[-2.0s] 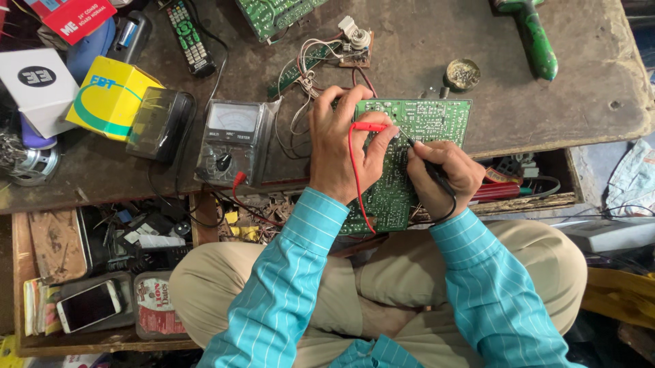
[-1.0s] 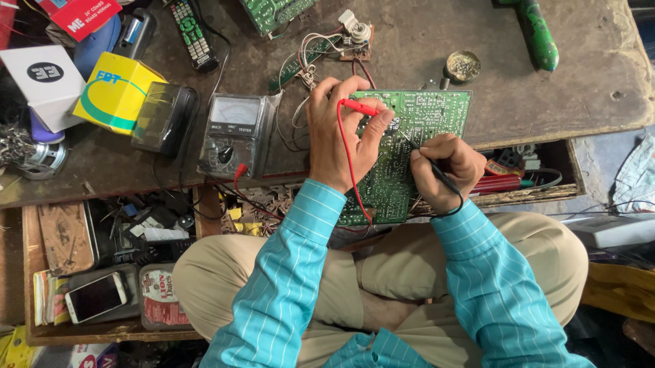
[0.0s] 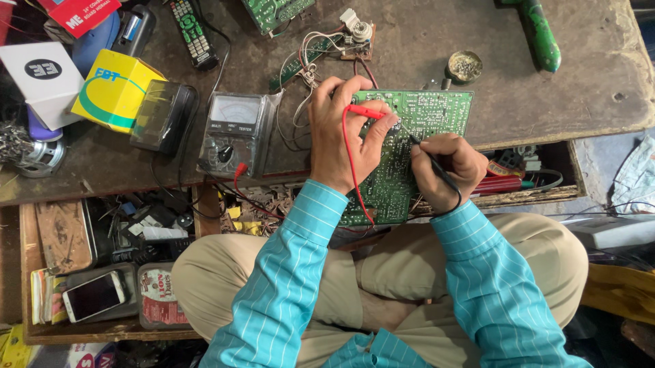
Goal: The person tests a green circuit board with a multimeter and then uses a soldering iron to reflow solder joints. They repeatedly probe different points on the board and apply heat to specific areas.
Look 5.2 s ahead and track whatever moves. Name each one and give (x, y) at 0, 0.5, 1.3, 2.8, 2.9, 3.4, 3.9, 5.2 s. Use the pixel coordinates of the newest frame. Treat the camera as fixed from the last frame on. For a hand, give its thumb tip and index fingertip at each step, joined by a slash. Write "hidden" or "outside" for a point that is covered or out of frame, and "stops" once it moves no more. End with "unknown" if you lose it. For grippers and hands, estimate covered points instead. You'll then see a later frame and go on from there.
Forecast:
red multimeter probe: (367, 111) (363, 109) (343, 211) (157, 270) (165, 235) (117, 111) (266, 112) (304, 130)
black multimeter probe: (433, 163) (431, 161) (462, 195) (240, 227) (247, 194) (160, 55) (301, 76) (325, 81)
yellow soldering iron: hidden hidden hidden hidden hidden (561, 225) (527, 102) (487, 201)
left hand: (396, 118)/(383, 115) (393, 114)/(380, 112) (381, 219)/(379, 225) (191, 275)/(229, 287) (200, 229)/(242, 255) (142, 72)/(204, 104) (305, 80)/(311, 91) (341, 112)/(335, 88)
right hand: (417, 145)/(428, 147) (414, 145)/(418, 137) (443, 190)/(452, 182) (424, 203)/(420, 201) (426, 210)/(422, 209) (546, 236)/(519, 231) (544, 115)/(557, 115) (514, 234)/(518, 210)

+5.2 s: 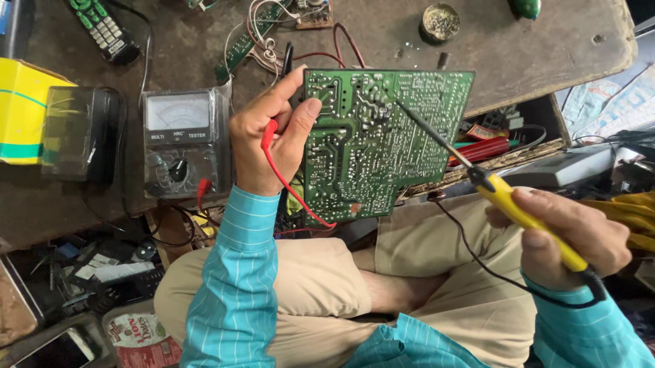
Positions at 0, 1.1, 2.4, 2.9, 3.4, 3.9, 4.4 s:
red multimeter probe: (270, 131) (282, 132) (282, 132) (284, 133) (282, 134) (283, 138) (278, 152)
black multimeter probe: (288, 63) (277, 63) (274, 64) (274, 65) (272, 66) (272, 66) (266, 79)
yellow soldering iron: (495, 189) (466, 183) (462, 182) (465, 183) (459, 183) (459, 188) (447, 195)
left hand: (314, 102)/(301, 71) (307, 97)/(293, 66) (306, 96)/(292, 66) (307, 97)/(291, 67) (304, 99)/(290, 69) (303, 101)/(289, 71) (298, 109)/(281, 82)
right hand: (532, 223)/(528, 195) (486, 205)/(489, 181) (479, 201)/(484, 178) (485, 203)/(489, 181) (481, 205)/(485, 181) (478, 210)/(482, 186) (465, 220)/(471, 199)

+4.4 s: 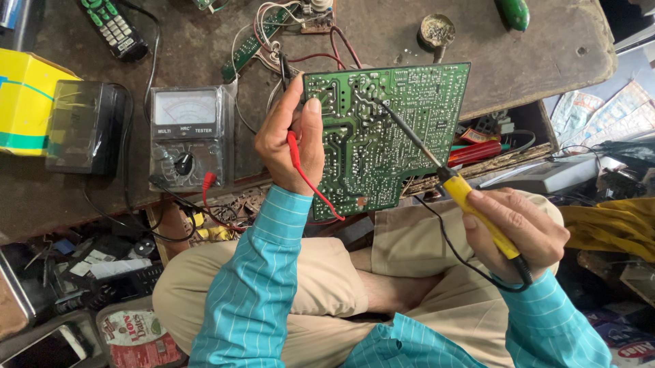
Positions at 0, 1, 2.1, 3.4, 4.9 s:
yellow soldering iron: (455, 187) (452, 192) (563, 148) (437, 226) (455, 199)
right hand: (472, 211)/(479, 189) (469, 216)/(474, 196) (575, 160)/(586, 147) (446, 246)/(456, 231) (477, 217)/(470, 197)

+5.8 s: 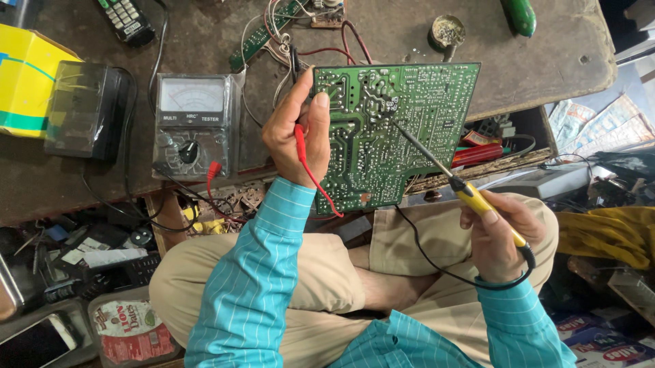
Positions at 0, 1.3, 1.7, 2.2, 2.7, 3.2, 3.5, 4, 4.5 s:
yellow soldering iron: (468, 194) (471, 202) (459, 199) (458, 198) (453, 195) (454, 196) (475, 198) (460, 197) (474, 192)
right hand: (492, 215)/(484, 197) (495, 221)/(489, 202) (482, 218)/(479, 201) (480, 219)/(477, 198) (476, 208)/(465, 192) (476, 215)/(470, 198) (499, 220)/(492, 204) (482, 216)/(480, 198) (500, 211)/(490, 196)

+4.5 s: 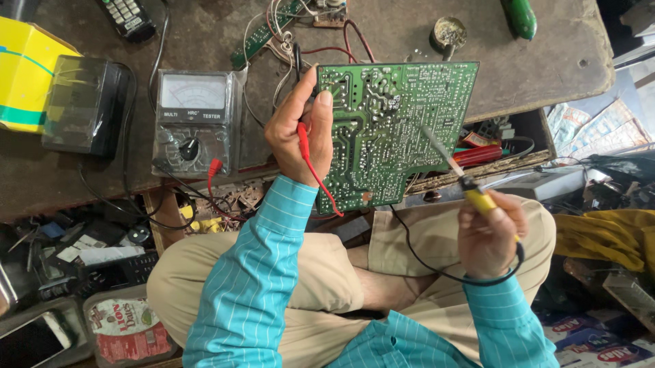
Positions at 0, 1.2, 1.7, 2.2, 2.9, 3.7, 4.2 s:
large green circuit board: (389, 133) (387, 133) (384, 135) (371, 130) (374, 131) (374, 123) (374, 123)
red multimeter probe: (303, 136) (302, 134) (298, 133) (276, 132) (289, 117) (255, 267) (369, 319)
black multimeter probe: (298, 60) (298, 61) (296, 61) (288, 56) (297, 38) (226, 187) (358, 265)
yellow soldering iron: (475, 194) (466, 193) (642, 158) (522, 242) hidden hidden hidden
left hand: (325, 95)/(312, 68) (326, 94)/(313, 68) (324, 96)/(314, 70) (310, 93)/(300, 70) (318, 80)/(311, 52) (254, 198)/(256, 177) (374, 324)/(372, 265)
right hand: (500, 213)/(491, 199) (489, 209)/(485, 192) (630, 202)/(646, 168) (499, 262)/(517, 238) (374, 146)/(374, 143) (392, 234)/(390, 230) (366, 347)/(363, 317)

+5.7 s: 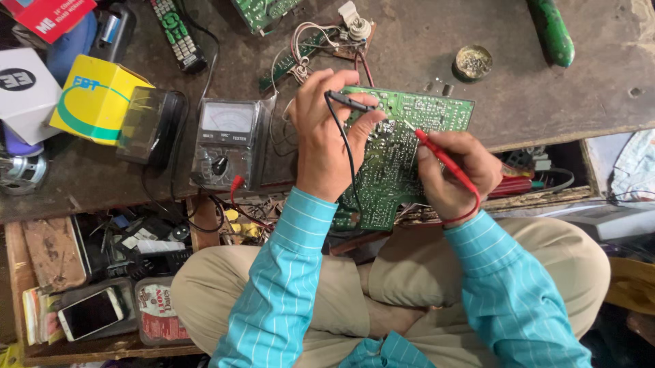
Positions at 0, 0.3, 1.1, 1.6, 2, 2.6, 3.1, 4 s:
red multimeter probe: (438, 153) (431, 163) (428, 164) (426, 163) (422, 158) (434, 157) (435, 158) (483, 165)
black multimeter probe: (350, 101) (358, 105) (359, 107) (359, 108) (358, 109) (347, 107) (310, 101) (289, 116)
left hand: (388, 112)/(372, 100) (392, 118)/(377, 106) (391, 119)/(376, 110) (388, 122)/(375, 113) (387, 123)/(374, 114) (378, 119)/(368, 114) (345, 101)/(345, 98) (328, 122)/(327, 115)
right hand: (424, 145)/(433, 138) (418, 152)/(423, 146) (412, 150)/(417, 146) (409, 149)/(412, 147) (405, 145)/(412, 142) (420, 145)/(424, 143) (425, 149)/(430, 146) (467, 147)/(469, 134)

